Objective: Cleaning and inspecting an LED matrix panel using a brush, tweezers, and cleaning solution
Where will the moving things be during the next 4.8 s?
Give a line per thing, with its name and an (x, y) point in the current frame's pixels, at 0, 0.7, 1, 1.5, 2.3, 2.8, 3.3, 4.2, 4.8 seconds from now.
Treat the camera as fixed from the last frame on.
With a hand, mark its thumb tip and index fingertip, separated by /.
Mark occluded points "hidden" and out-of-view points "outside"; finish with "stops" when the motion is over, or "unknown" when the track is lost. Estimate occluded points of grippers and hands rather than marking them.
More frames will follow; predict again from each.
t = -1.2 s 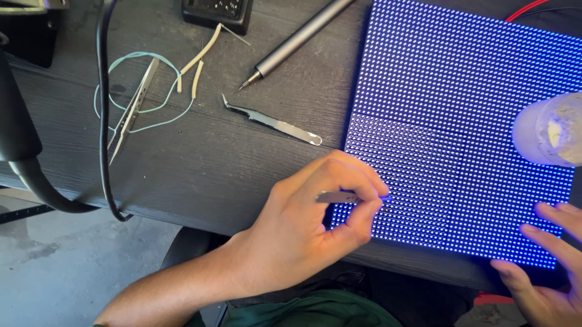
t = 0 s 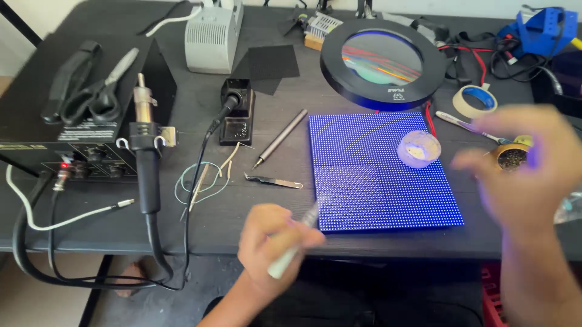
silver tweezers with perforated grip: (294, 243) (304, 92) (273, 117) (248, 159) (339, 198) (339, 202) (333, 198) (329, 196) (328, 200)
black round magnifying lamp: (383, 62) (379, 84) (353, 106) (345, 102) (374, 130) hidden hidden hidden hidden
left hand: (318, 236)/(306, 230) (326, 93)/(320, 72) (288, 120)/(290, 104) (259, 165)/(267, 151) (337, 207)/(340, 204) (340, 210)/(342, 206) (335, 203)/(338, 202) (330, 199)/(334, 200) (329, 204)/(332, 204)
right hand: (452, 149)/(476, 129) (430, 129)/(415, 47) (396, 159)/(392, 67) (386, 152)/(384, 75) (338, 206)/(328, 174) (347, 215)/(330, 174) (344, 213)/(330, 176) (341, 212)/(330, 177) (339, 215)/(328, 178)

